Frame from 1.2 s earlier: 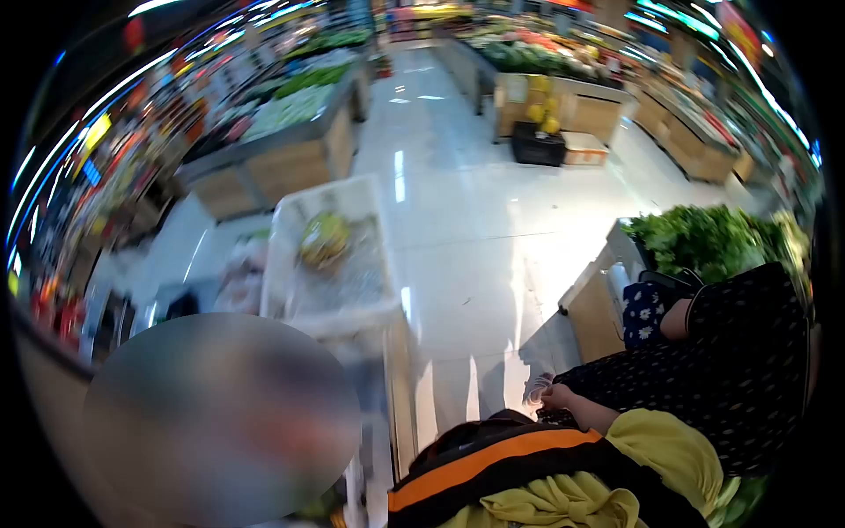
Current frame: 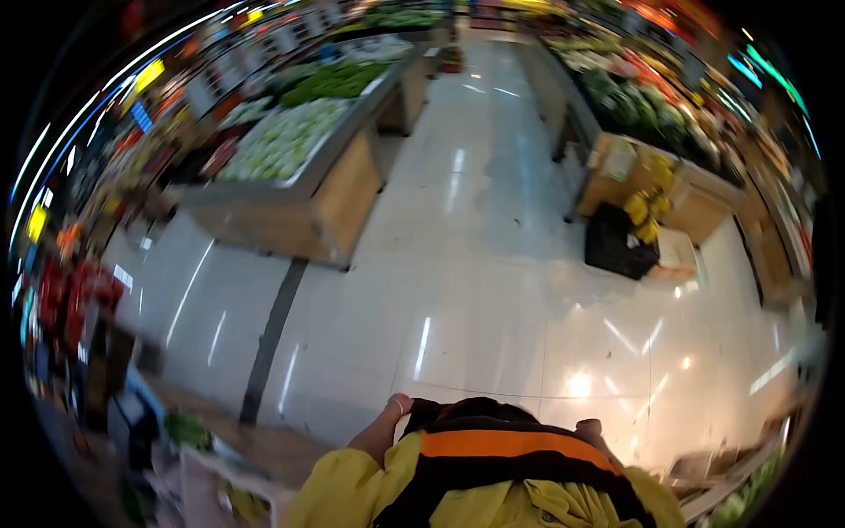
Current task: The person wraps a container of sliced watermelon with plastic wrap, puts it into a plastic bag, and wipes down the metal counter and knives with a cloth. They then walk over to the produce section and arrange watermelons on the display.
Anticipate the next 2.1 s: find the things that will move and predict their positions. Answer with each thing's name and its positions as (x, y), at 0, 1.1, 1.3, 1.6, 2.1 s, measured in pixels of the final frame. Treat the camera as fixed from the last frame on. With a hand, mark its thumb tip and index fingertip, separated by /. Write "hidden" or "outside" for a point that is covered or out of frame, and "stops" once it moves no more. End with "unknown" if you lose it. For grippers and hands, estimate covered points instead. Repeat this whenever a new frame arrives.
left hand: (416, 400)/(411, 404) (453, 158)/(450, 161) (480, 109)/(481, 109) (557, 61)/(557, 63) (605, 60)/(607, 64)
right hand: (576, 426)/(575, 428) (540, 98)/(539, 101) (576, 62)/(576, 63) (632, 64)/(633, 68) (636, 71)/(641, 76)

